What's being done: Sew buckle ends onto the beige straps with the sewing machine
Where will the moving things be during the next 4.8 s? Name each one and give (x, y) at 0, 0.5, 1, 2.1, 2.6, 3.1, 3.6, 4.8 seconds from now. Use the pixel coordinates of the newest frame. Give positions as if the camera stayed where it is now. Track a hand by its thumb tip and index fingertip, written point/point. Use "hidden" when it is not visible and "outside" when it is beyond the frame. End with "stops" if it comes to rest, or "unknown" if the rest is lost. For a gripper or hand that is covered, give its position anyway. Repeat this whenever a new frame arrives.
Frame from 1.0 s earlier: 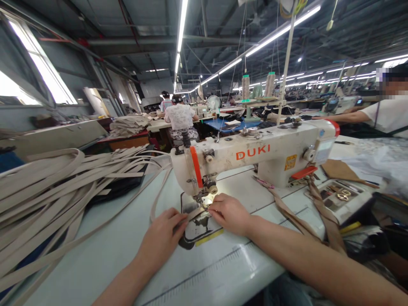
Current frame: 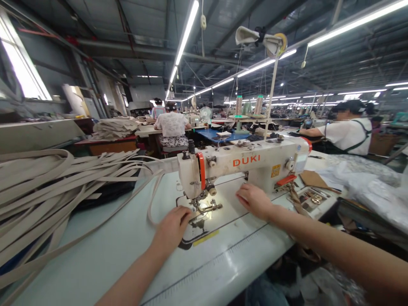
pink thread snips: hidden hidden hidden (210, 212) (200, 215) (198, 215) (233, 195) (253, 187)
left hand: (190, 214)/(192, 219) (193, 213)/(194, 218) (197, 216)/(197, 217) (190, 212)/(191, 215) (191, 211)/(191, 214) (192, 211)/(191, 215) (193, 214)/(180, 230) (194, 215)/(194, 220)
right hand: (238, 197)/(238, 200) (250, 190)/(248, 190) (249, 193)/(246, 193) (211, 221)/(215, 216) (196, 219)/(205, 215) (196, 220)/(203, 217) (232, 198)/(237, 200) (202, 219)/(201, 219)

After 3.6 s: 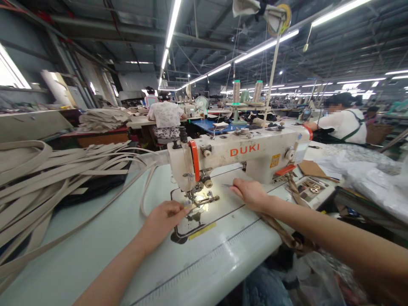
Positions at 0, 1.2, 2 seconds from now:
pink thread snips: (230, 187) (251, 178) (251, 178)
left hand: (188, 208)/(174, 224) (190, 208)/(190, 213) (189, 206)/(189, 210)
right hand: (229, 190)/(235, 191) (198, 212)/(197, 212) (199, 211)/(201, 213)

